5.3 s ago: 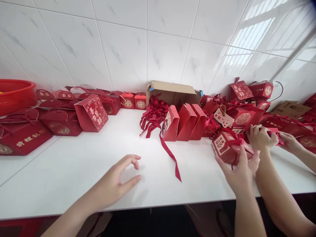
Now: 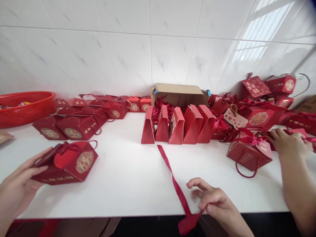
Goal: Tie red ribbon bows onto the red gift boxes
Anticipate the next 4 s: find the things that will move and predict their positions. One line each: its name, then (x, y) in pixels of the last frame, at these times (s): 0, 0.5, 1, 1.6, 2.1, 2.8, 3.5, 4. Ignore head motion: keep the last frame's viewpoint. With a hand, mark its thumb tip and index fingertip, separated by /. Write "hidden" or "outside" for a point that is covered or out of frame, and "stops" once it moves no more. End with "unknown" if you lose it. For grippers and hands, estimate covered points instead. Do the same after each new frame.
red gift box with gold emblem and cord handles: hidden (167, 175) (170, 172) (173, 175) (155, 177) (153, 175) (158, 178) (158, 177)
red satin ribbon: (179, 191) (246, 216) outside (200, 205) (188, 204) (198, 184) (191, 200) (180, 197)
right hand: (205, 209)/(200, 213) (226, 173)/(228, 187) (242, 186)/(226, 185) (191, 185)/(183, 183) (181, 183)/(174, 184) (197, 153)/(195, 156) (170, 170)/(175, 165) (163, 169)/(167, 163)

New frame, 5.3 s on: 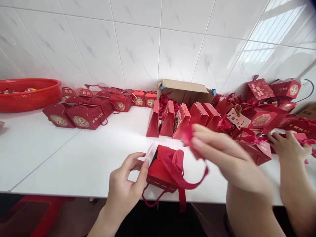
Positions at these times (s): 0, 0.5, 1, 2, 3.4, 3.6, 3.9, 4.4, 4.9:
red gift box with gold emblem and cord handles: (164, 169) (167, 173) (169, 175) (171, 171) stops
red satin ribbon: hidden (179, 176) (180, 176) (168, 160) (167, 163) (171, 159) (174, 160) (180, 160) (184, 162)
left hand: (146, 164)/(145, 158) (151, 168)/(149, 160) (154, 174)/(153, 168) (144, 152)/(143, 151) (152, 177)/(152, 163) (135, 153)/(140, 146) (138, 152)/(145, 150) (147, 134)/(150, 131) (177, 94)/(180, 92)

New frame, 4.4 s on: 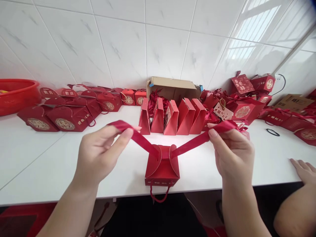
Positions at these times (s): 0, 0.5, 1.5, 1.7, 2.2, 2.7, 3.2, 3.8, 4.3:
red satin ribbon: (164, 153) (163, 153) (164, 151) (170, 129) (167, 132) (171, 124) (163, 156) (162, 157) (164, 160)
left hand: (131, 131)/(134, 128) (151, 88)/(155, 87) (162, 79)/(169, 96) (179, 105)/(169, 82) (163, 116)/(165, 98) (157, 116)/(161, 91) (119, 156)/(121, 150) (157, 161)/(154, 151) (158, 162)/(156, 162)
right hand: (211, 132)/(209, 128) (196, 113)/(190, 123) (197, 103)/(188, 101) (190, 106)/(180, 97) (182, 128)/(167, 129) (200, 125)/(193, 118) (221, 150)/(217, 146) (170, 168)/(168, 157) (170, 168)/(169, 172)

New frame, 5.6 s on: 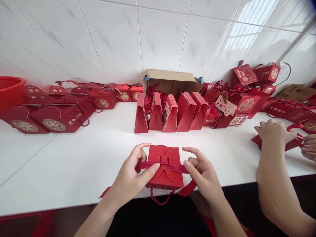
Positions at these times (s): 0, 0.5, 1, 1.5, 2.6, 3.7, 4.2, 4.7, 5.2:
red gift box with gold emblem and cord handles: (165, 168) (165, 167) (165, 168) (169, 168) (166, 172) (164, 172) (165, 171) (164, 172) (164, 174)
red satin ribbon: (164, 165) (165, 164) (165, 164) (174, 163) (171, 156) (165, 158) (169, 153) (163, 157) (163, 158)
left hand: (155, 162)/(152, 147) (156, 163)/(151, 145) (157, 164)/(150, 147) (179, 178)/(174, 149) (162, 152)/(162, 130) (180, 138)/(185, 141) (162, 160)/(161, 163) (159, 162)/(159, 167) (158, 157)/(160, 163)
right hand: (184, 160)/(181, 152) (179, 158)/(178, 146) (187, 154)/(188, 155) (193, 159)/(194, 171) (171, 159)/(167, 160) (164, 165)/(163, 169) (168, 159)/(168, 168) (168, 161)/(163, 158) (166, 160)/(162, 169)

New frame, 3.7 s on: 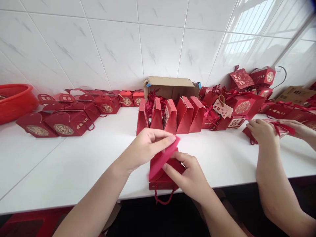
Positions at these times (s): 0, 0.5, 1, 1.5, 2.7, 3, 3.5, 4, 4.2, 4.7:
red satin ribbon: (164, 157) (168, 153) (163, 156) (162, 157) (163, 162) (161, 161) stops
left hand: (176, 138)/(182, 141) (162, 159)/(161, 162) (159, 161)/(159, 165) (159, 156)/(160, 161) (156, 158)/(162, 160) (155, 158)/(161, 163) (149, 157)/(153, 159) (152, 162)/(154, 166) (152, 161)/(153, 166) (156, 160)/(154, 163)
right hand: (163, 163)/(162, 167) (167, 158)/(167, 167) (167, 160)/(162, 157) (165, 158)/(162, 167) (175, 167)/(175, 172) (165, 158)/(162, 155) (177, 161)/(160, 154) (171, 159)/(154, 154) (170, 160)/(152, 158) (166, 156)/(151, 150)

